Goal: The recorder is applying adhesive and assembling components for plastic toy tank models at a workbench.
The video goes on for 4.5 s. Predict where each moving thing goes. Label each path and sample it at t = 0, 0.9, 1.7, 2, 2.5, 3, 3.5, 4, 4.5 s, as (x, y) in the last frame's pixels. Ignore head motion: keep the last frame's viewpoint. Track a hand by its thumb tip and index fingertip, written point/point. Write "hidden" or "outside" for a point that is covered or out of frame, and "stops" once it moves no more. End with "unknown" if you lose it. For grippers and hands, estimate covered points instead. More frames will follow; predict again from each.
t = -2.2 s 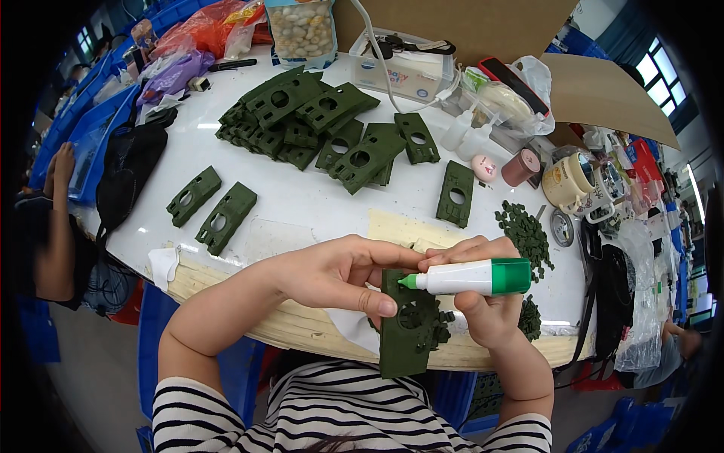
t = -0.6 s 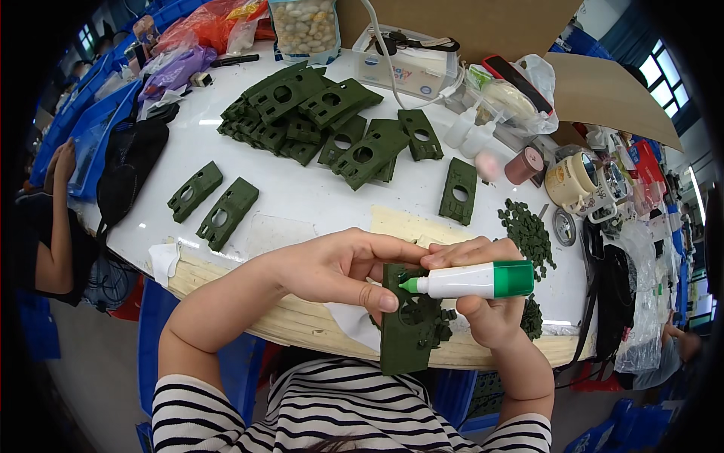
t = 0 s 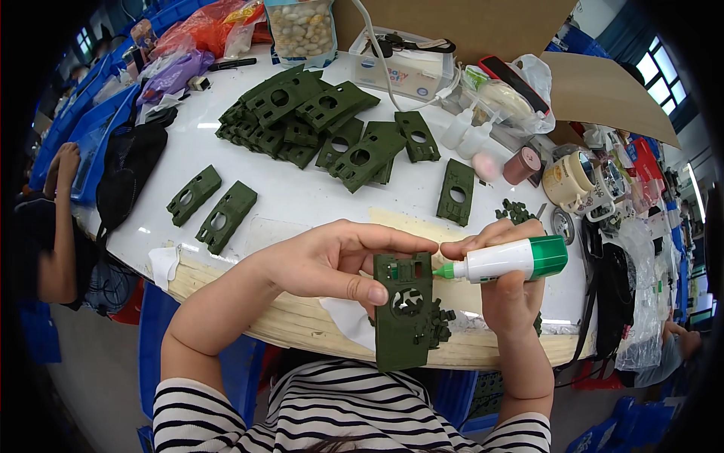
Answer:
white and green glue bottle: (506, 260) (497, 263) (499, 264) (497, 265) (496, 266) (521, 234) (528, 228) (528, 217) (527, 213)
green toy tank hull: (403, 310) (401, 310) (400, 311) (399, 310) (399, 310) (404, 293) (262, 237) (238, 221) (238, 220)
left hand: (389, 297)/(431, 244) (386, 308)/(431, 249) (386, 300)/(434, 246) (387, 298)/(433, 245) (387, 300)/(435, 246) (382, 302)/(419, 223) (264, 265)/(232, 223) (255, 251)/(227, 224) outside
right hand: (512, 277)/(490, 242) (489, 283)/(479, 244) (500, 285)/(483, 244) (489, 288)/(480, 244) (487, 287)/(479, 245) (550, 235)/(516, 217) (551, 228)/(518, 207) (551, 214)/(520, 190) (547, 209)/(518, 182)

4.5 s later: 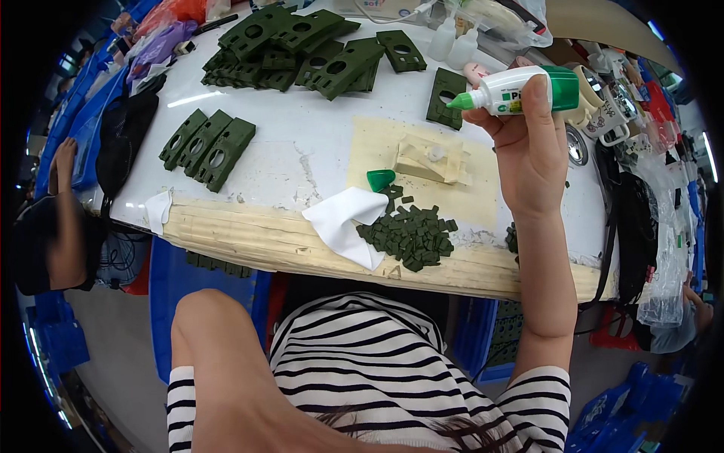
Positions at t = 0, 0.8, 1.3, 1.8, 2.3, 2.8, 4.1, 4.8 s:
white and green glue bottle: (517, 91) (516, 91) (513, 90) (525, 93) (513, 90) (527, 100) (516, 111) (516, 111)
green toy tank hull: (344, 67) (344, 67) (344, 67) (344, 67) (344, 67) (352, 58) (411, 128) (411, 129)
left hand: outside (376, 258)/(380, 199) (369, 257)/(376, 203) (380, 252)/(382, 215) outside (347, 96)/(324, 71) (393, 164)/(407, 95) (394, 166)/(406, 96)
right hand: (538, 81)/(501, 61) (543, 79)/(501, 68) (538, 79)/(494, 68) (545, 83)/(509, 76) (535, 80)/(499, 73) (551, 100)/(521, 80) (508, 113)/(505, 95) (505, 113)/(504, 95)

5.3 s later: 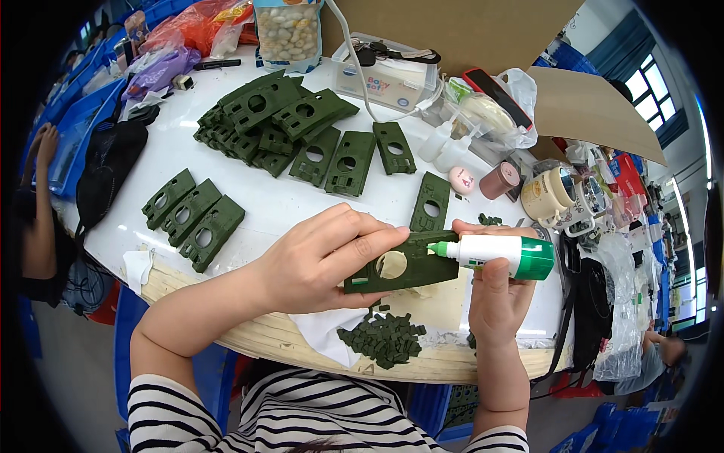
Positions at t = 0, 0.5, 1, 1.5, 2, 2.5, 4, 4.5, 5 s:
white and green glue bottle: (496, 254) (497, 256) (495, 258) (512, 242) (484, 284) (450, 285) (447, 287) (446, 289) (469, 273)
green toy tank hull: (402, 262) (401, 261) (401, 262) (396, 250) (384, 325) (382, 326) (382, 323) (382, 323) (382, 317)
left hand: (378, 284)/(404, 232) (378, 285)/(404, 230) (379, 286)/(405, 230) (380, 290)/(383, 205) (368, 337)/(421, 261) (370, 330)/(415, 275) (367, 326)/(413, 277) (368, 327)/(413, 279) (368, 321)/(417, 265)
right hand: (493, 260)/(488, 235) (492, 262)/(490, 236) (491, 264)/(489, 235) (535, 247)/(505, 227) (497, 310)/(475, 259) (437, 312)/(435, 263) (438, 312)/(439, 266) (435, 314)/(436, 268) (471, 284)/(459, 254)

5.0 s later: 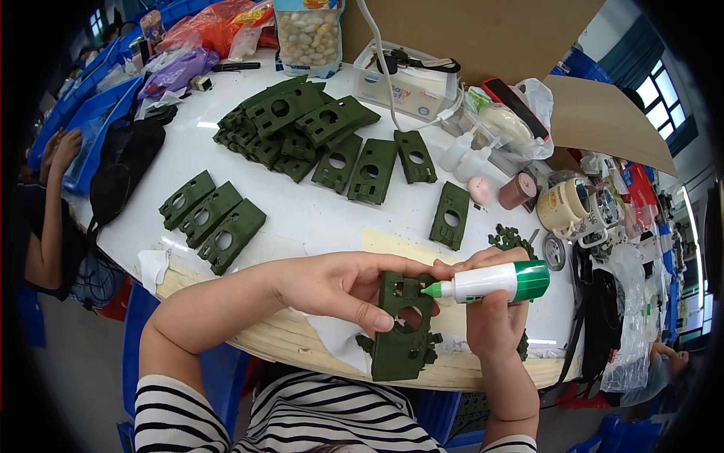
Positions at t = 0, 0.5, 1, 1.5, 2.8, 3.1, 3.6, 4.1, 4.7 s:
white and green glue bottle: (490, 283) (490, 275) (489, 277) (493, 280) (538, 264) (538, 269) (539, 269) (534, 260) (531, 266)
green toy tank hull: (403, 325) (405, 319) (404, 319) (404, 318) (316, 294) (262, 302) (234, 259) (223, 248) (223, 248)
green toy tank hull: (336, 119) (336, 119) (336, 119) (336, 119) (336, 119) (336, 119) (336, 119) (346, 115) (432, 250)
left hand: (389, 328)/(437, 274) (387, 326)/(437, 268) (387, 324)/(441, 269) (388, 326)/(441, 271) (328, 304)/(326, 224) (275, 304)/(250, 265) (259, 239)/(231, 209) (337, 137)/(327, 120) (402, 273)/(420, 233)
right hand: (492, 294)/(480, 265) (486, 284)/(482, 260) (487, 289)/(480, 262) (494, 291)/(481, 264) (568, 266)/(532, 247) (568, 274)/(534, 249) (567, 274)/(539, 244) (553, 262)/(535, 235) (539, 275)/(521, 244)

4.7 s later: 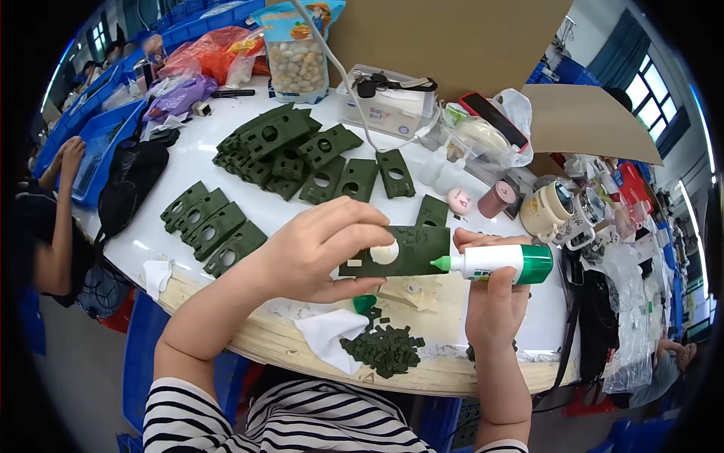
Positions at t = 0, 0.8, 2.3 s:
left hand: (375, 276)/(385, 236) (381, 287)/(387, 264) (381, 287)/(386, 265)
right hand: (502, 270)/(488, 243) (487, 265)/(488, 238) (486, 261)/(484, 238)

